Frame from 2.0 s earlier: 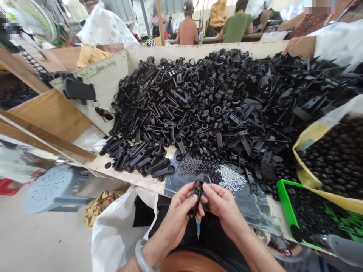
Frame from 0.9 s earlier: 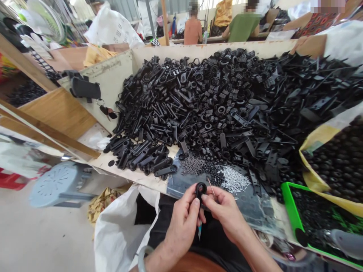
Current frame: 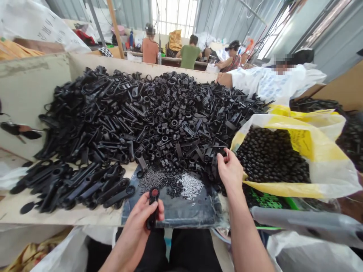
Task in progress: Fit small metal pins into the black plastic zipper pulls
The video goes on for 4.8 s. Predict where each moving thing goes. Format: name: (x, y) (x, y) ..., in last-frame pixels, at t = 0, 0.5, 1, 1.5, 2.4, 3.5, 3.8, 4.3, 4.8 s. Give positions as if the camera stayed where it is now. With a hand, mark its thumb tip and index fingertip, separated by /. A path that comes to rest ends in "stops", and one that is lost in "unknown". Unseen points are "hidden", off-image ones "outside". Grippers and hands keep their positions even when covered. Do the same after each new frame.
black plastic ring-ended pull: (153, 208) (154, 213) (152, 216) (147, 215) (148, 212) (152, 211) (152, 209) (159, 225) (152, 215)
flat black plastic lever: (222, 155) (209, 155) (157, 220) (155, 213) (153, 216) (155, 218) (154, 216) (157, 234) (146, 221)
thin metal pin tool: (201, 168) (213, 155) (165, 243) (163, 227) hidden hidden hidden (169, 203) (174, 201)
left hand: (160, 200)/(157, 195) (160, 206)/(158, 200) (156, 206)/(155, 200) (153, 203)/(149, 197) (150, 204)/(154, 201) (157, 206)/(160, 202) (158, 208)/(161, 203) (163, 240)/(169, 215) (147, 226)/(146, 217)
right hand: (219, 156)/(221, 151) (210, 158)/(211, 157) (165, 215)/(154, 221) (165, 225)/(155, 216) (165, 230)/(156, 224) (167, 231)/(158, 225) (166, 233)/(157, 227) (151, 231)/(149, 227) (148, 214)/(149, 212)

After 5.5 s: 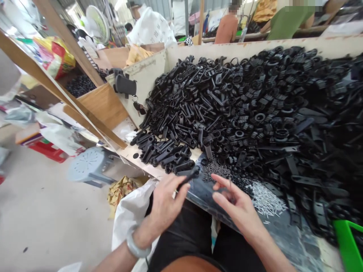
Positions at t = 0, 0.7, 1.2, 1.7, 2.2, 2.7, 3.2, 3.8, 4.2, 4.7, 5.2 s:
black plastic ring-ended pull: (188, 178) (167, 149) hidden hidden hidden hidden hidden hidden hidden hidden hidden
black plastic ring-ended pull: hidden hidden (194, 196) (197, 199) (224, 225) (226, 215) (222, 222) (225, 233) (227, 222) (218, 219) (217, 221)
black plastic ring hinge piece: hidden hidden hidden (216, 160) (244, 211) (233, 214) (229, 220) (227, 216) (225, 214) (222, 211) (220, 212)
thin metal pin tool: (230, 184) (239, 145) (223, 150) (210, 155) (276, 209) (261, 223) (257, 220) (252, 217) (250, 215) (239, 203) (236, 207)
left hand: (189, 184)/(193, 180) (177, 158)/(175, 146) (200, 180)/(200, 173) (201, 190)/(203, 177) (242, 230)/(238, 212) (237, 228)/(240, 214) (239, 235)/(239, 225) (237, 243)/(244, 245) (225, 225)/(232, 213) (232, 232)/(232, 220) (232, 231)/(230, 224)
right hand: (214, 191)/(211, 177) (224, 153)/(229, 158) (201, 182)/(199, 187) (213, 160)/(210, 159) (251, 207)/(240, 200) (242, 214)/(234, 209) (239, 221)/(229, 217) (239, 234)/(227, 219) (232, 214)/(224, 206) (226, 205)/(217, 205) (224, 213)/(215, 202)

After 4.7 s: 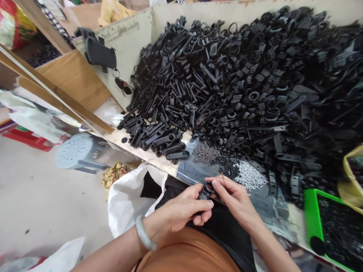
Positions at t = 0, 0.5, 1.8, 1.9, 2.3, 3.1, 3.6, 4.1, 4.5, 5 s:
black plastic ring-ended pull: (204, 195) (203, 197) (207, 164) (207, 165) (194, 165) (205, 165) (187, 166) (196, 170) (197, 171) (198, 173)
black plastic ring hinge piece: (208, 187) (206, 189) hidden hidden (197, 161) (206, 161) (187, 162) (196, 165) stops
thin metal pin tool: (223, 180) (221, 183) (238, 169) (236, 168) (214, 169) (230, 164) (224, 169) (239, 169) (237, 172) (237, 181)
small metal pin: hidden hidden hidden hidden hidden (213, 164) (212, 167) (212, 170) (212, 171) (214, 176)
left hand: (216, 205)/(216, 195) (216, 204)/(214, 198) (205, 166)/(205, 166) (203, 166)/(204, 167) (203, 165)/(202, 170) (212, 166)/(211, 171) (204, 166)/(195, 170) (214, 170)/(206, 174) (216, 170)/(207, 175) (216, 174)/(210, 177)
right hand: (212, 182)/(204, 183) (210, 189)/(202, 181) (232, 169)/(226, 171) (230, 169)/(224, 170) (224, 171)/(219, 173) (217, 164)/(213, 164) (214, 163)/(210, 163) (218, 169)/(215, 167) (216, 172)/(214, 170) (218, 179)/(215, 176)

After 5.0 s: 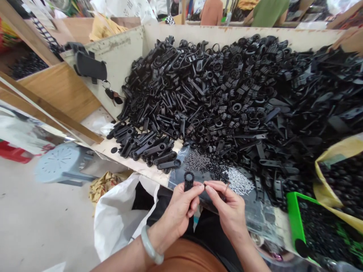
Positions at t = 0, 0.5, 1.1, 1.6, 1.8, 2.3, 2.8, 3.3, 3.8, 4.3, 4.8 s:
black plastic ring-ended pull: (189, 183) (191, 188) (197, 198) (198, 194) (196, 191) (195, 186) stops
thin metal pin tool: (226, 190) (226, 204) hidden hidden hidden hidden (200, 191) stops
left hand: (205, 184)/(200, 187) (209, 190)/(201, 196) (203, 209)/(203, 198) (204, 205)/(205, 198) (205, 195)/(204, 198) (202, 188)/(201, 193) (202, 187)/(201, 192) (202, 186)/(199, 191) stops
right hand: (208, 188)/(205, 185) (209, 196)/(205, 193) (205, 194)/(202, 189) (206, 195)/(201, 194) (207, 199)/(197, 191) (213, 199)/(204, 183) (214, 201)/(201, 190) (214, 200)/(201, 190) (213, 199)/(201, 189) (212, 197)/(201, 187) (215, 199)/(202, 187)

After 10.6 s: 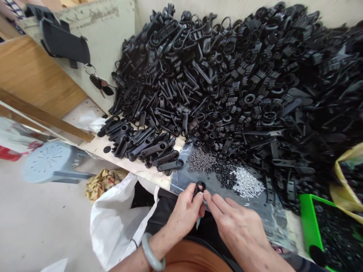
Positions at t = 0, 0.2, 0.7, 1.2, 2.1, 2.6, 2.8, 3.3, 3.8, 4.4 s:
black plastic ring-ended pull: (199, 190) (198, 189) (201, 195) (192, 189) (202, 184) (211, 195) (215, 194) (213, 193) (211, 188) (218, 198)
flat black plastic lever: hidden hidden hidden (244, 157) (222, 196) (227, 202) (224, 204) (219, 201) (217, 198) (216, 205)
left hand: (206, 191)/(204, 195) (205, 192)/(203, 196) (207, 197)/(207, 201) (200, 182)/(200, 181) (221, 191)/(212, 182) (224, 194)/(218, 187) (222, 192)/(225, 192) (228, 199)/(220, 190) (221, 195)/(221, 190) (229, 207)/(228, 198)
right hand: (223, 205)/(207, 195) (221, 204)/(206, 195) (226, 215)/(209, 201) (245, 160)/(239, 151) (235, 200)/(228, 193) (238, 222)/(231, 204) (232, 220)/(225, 202) (226, 216)/(223, 201) (227, 215)/(222, 201) (224, 206)/(219, 190)

